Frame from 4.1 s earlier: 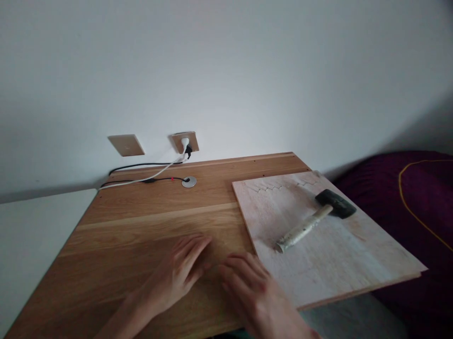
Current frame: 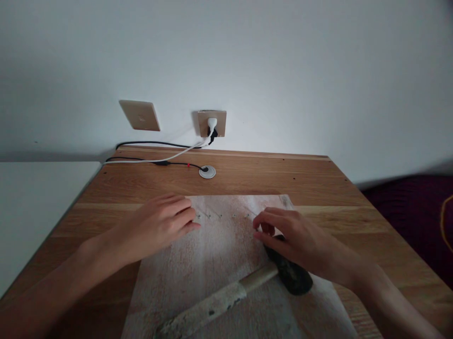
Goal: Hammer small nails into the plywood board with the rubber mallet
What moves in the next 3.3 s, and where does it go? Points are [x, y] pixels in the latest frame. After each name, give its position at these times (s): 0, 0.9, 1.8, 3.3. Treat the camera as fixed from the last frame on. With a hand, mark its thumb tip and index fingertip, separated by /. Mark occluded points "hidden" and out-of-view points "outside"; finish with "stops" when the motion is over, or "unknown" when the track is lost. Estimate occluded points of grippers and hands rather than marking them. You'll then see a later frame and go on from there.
small metal nail: [207, 214] [207, 214] [209, 214] [212, 248]
small metal nail: [251, 217] [250, 218] [242, 242] [242, 242]
left hand: [200, 225]/[188, 228] [194, 215]/[199, 222] [206, 219]/[212, 221] [217, 217]/[221, 219]
right hand: [258, 228]/[258, 232] [255, 220]/[262, 218] [246, 224]/[250, 226] [239, 225]/[242, 227]

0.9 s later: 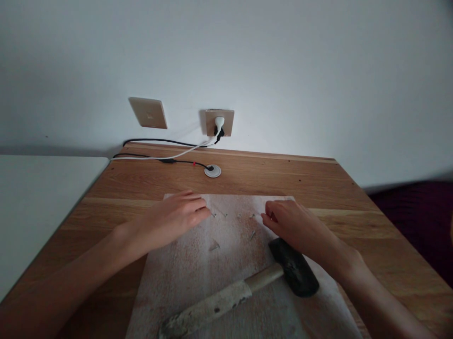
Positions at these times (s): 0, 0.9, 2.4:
small metal nail: [213, 214] [215, 213] [217, 247]
small metal nail: [255, 218] [251, 240] [251, 240]
left hand: [199, 213]/[204, 220] [211, 217]/[217, 219] [222, 216]/[226, 218]
right hand: [260, 220]/[267, 219] [251, 224]/[254, 226] [244, 224]/[247, 226]

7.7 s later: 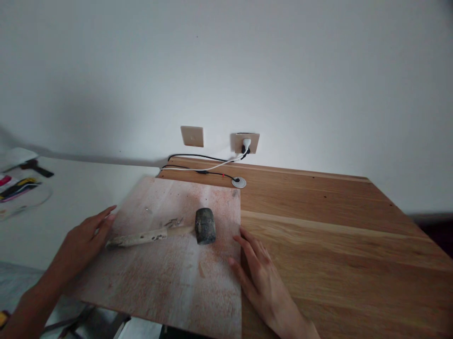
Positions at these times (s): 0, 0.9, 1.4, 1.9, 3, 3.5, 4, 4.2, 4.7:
plywood board: [173, 245] [252, 268] stops
rubber mallet: [170, 232] [170, 232] [287, 279] hidden [392, 298] [375, 270] [381, 275] [386, 283] [389, 301]
left hand: [112, 218]/[115, 212] [200, 260]/[197, 238] [260, 322]/[260, 315] [272, 321]/[274, 308] [256, 197]/[256, 200] [254, 198]/[253, 201] [255, 205]/[256, 211] [253, 207]/[254, 214] [298, 219]/[296, 225]
right hand: [234, 261]/[233, 240] [356, 276]/[352, 266] [316, 290]/[287, 278] unknown

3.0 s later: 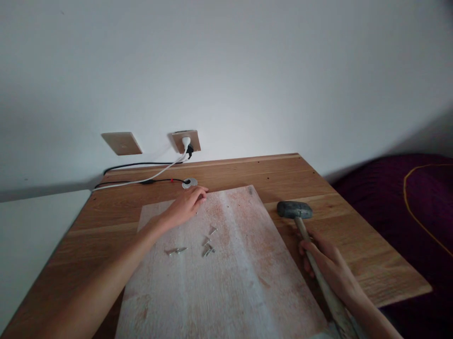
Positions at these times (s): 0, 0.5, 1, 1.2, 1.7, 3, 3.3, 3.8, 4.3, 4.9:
rubber mallet: [313, 256] [301, 237] [304, 240] [307, 247] [309, 262] [308, 262] [310, 264] [298, 288] [289, 274] [295, 276]
left hand: [204, 199]/[204, 202] [203, 200]/[202, 203] [203, 208]/[205, 213] [200, 210]/[202, 217] [240, 211]/[239, 217] [243, 215]/[245, 219] [243, 215]/[248, 219] [240, 216]/[249, 204] stops
right hand: [294, 235]/[296, 245] [291, 238]/[293, 238] [295, 238]/[292, 240] [295, 237]/[290, 238] [293, 237]/[290, 239] [287, 237]/[286, 234] [292, 240]/[288, 238] [288, 260]/[284, 251] [275, 265]/[280, 263] [288, 261]/[286, 261]

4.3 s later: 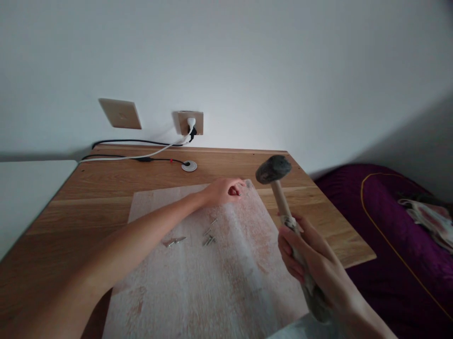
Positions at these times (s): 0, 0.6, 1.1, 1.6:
rubber mallet: [290, 226] [294, 230] [323, 220] [335, 221]
left hand: [239, 198]/[245, 187] [238, 198]/[246, 188] [239, 198]/[248, 185] [238, 198]/[248, 175]
right hand: [276, 224]/[276, 228] [285, 223]/[279, 229] [323, 214]/[306, 222] [306, 229]/[300, 254]

